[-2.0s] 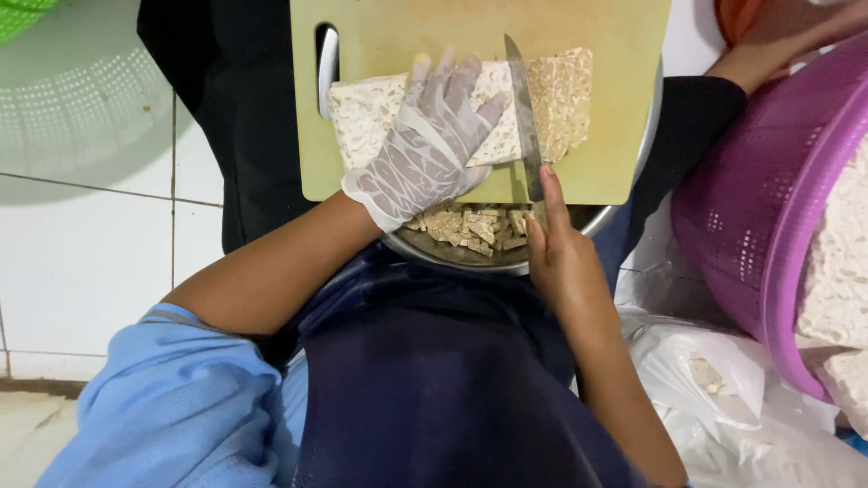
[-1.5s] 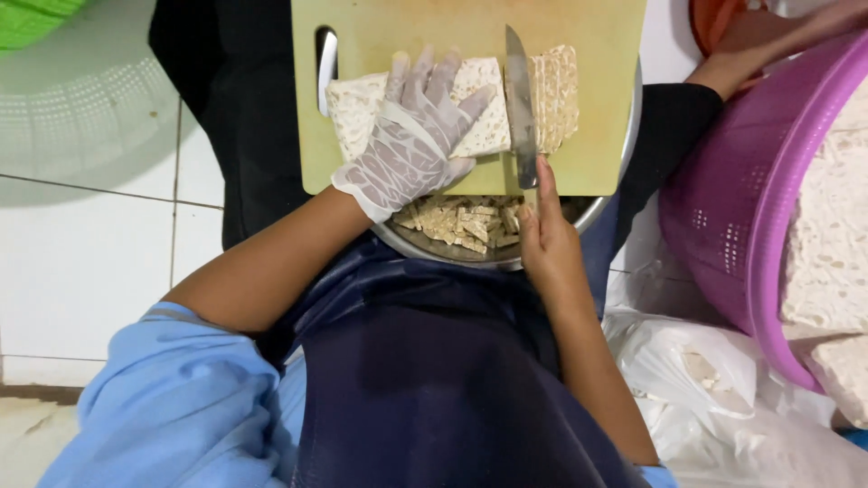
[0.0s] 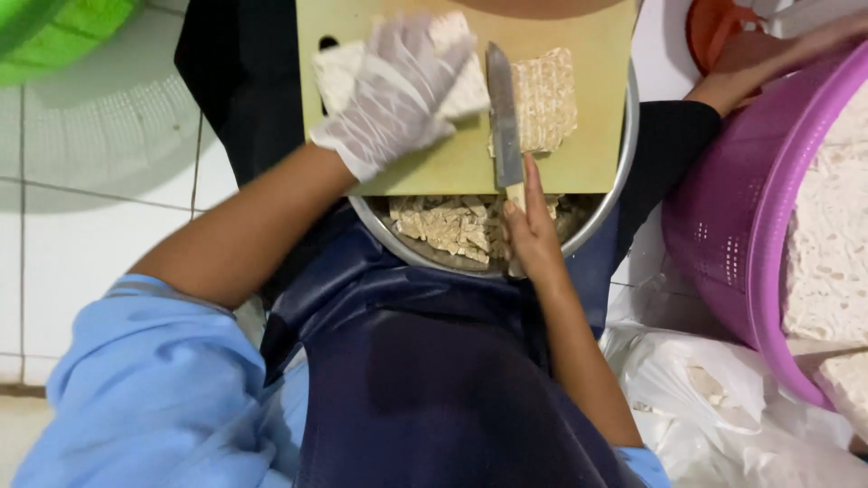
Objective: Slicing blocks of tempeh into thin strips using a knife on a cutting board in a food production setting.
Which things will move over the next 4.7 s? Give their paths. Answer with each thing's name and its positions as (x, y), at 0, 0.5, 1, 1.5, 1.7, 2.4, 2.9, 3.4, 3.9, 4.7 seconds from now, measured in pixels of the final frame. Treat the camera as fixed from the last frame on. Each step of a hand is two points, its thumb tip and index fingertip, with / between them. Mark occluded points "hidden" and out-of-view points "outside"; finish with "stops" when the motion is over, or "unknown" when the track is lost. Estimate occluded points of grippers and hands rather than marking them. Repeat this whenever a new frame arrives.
kitchen knife with cream handle: (507, 152) (612, 196) (589, 181) (554, 172) (576, 174) (562, 181) (574, 173) (551, 161) (560, 168) (620, 189)
large white tempeh block: (401, 76) (392, 55) stops
stack of thin tempeh slices: (542, 100) (529, 125) (540, 122) (530, 122) (535, 101) (542, 134) (534, 131) (529, 127) (532, 146) (530, 156)
left hand: (466, 119)/(460, 44) (581, 125)/(567, 98) (516, 166)/(528, 80) (518, 155)/(544, 73) (518, 140)/(548, 51) (513, 161)/(520, 117) (509, 158)/(504, 125) (513, 154)/(512, 111) (506, 157)/(505, 144) (505, 182)/(527, 128)
right hand: (508, 204)/(531, 155) (589, 244)/(629, 210) (577, 234)/(609, 194) (540, 226)/(567, 183) (568, 228)/(588, 189) (550, 236)/(567, 197) (565, 229)/(581, 204) (548, 209)/(557, 187) (554, 202)/(553, 185) (603, 243)/(622, 221)

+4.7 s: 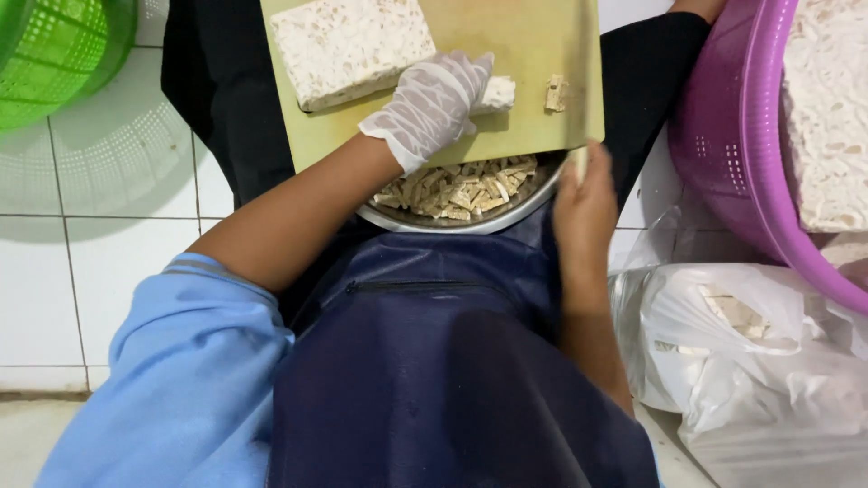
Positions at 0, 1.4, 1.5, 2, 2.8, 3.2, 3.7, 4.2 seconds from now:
kitchen knife with cream handle: (583, 108) (511, 77) (511, 77) (511, 77) (540, 117) (543, 137) (491, 78) (493, 77)
large white tempeh block: (353, 47) (353, 47) (353, 47) (353, 47) (353, 47) (353, 47) (353, 47) (339, 1)
stack of thin tempeh slices: (481, 95) (453, 64) (448, 67) (452, 63) (456, 67) (454, 65) (456, 66) (438, 70)
left hand: (466, 129)/(476, 69) (454, 88)/(457, 37) (449, 92)/(450, 39) (470, 101)/(450, 53) (458, 100)/(442, 67) (491, 89)/(461, 18) (468, 103)/(442, 64) (339, 51)/(314, 25)
right hand: (573, 167)/(592, 142) (597, 70)/(582, 76) (556, 76)/(563, 69) (578, 118)/(570, 105) (552, 189)/(560, 162) (545, 210)/(555, 181) (501, 145)/(507, 112) (505, 149)/(515, 114)

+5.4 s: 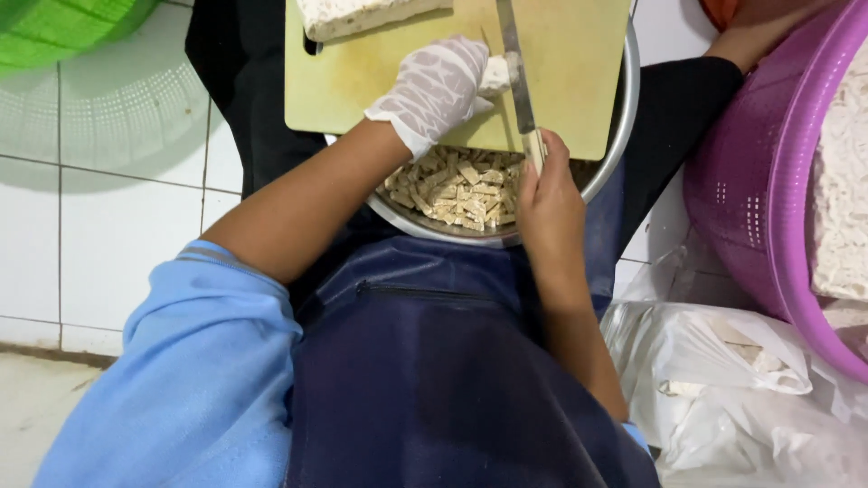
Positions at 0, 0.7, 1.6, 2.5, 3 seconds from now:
kitchen knife with cream handle: (522, 100) (523, 92) (503, 94) (509, 91) (482, 103)
stack of thin tempeh slices: (486, 75) (485, 74) (486, 76) (477, 82) (471, 85)
left hand: (491, 108)/(464, 76) (477, 110)/(452, 72) (455, 103)/(454, 79) (504, 84)/(471, 8) (461, 85)/(456, 62)
right hand: (530, 166)/(543, 135) (524, 157)/(533, 126) (499, 158)/(513, 131) (508, 171)/(518, 134) (479, 171)/(493, 143)

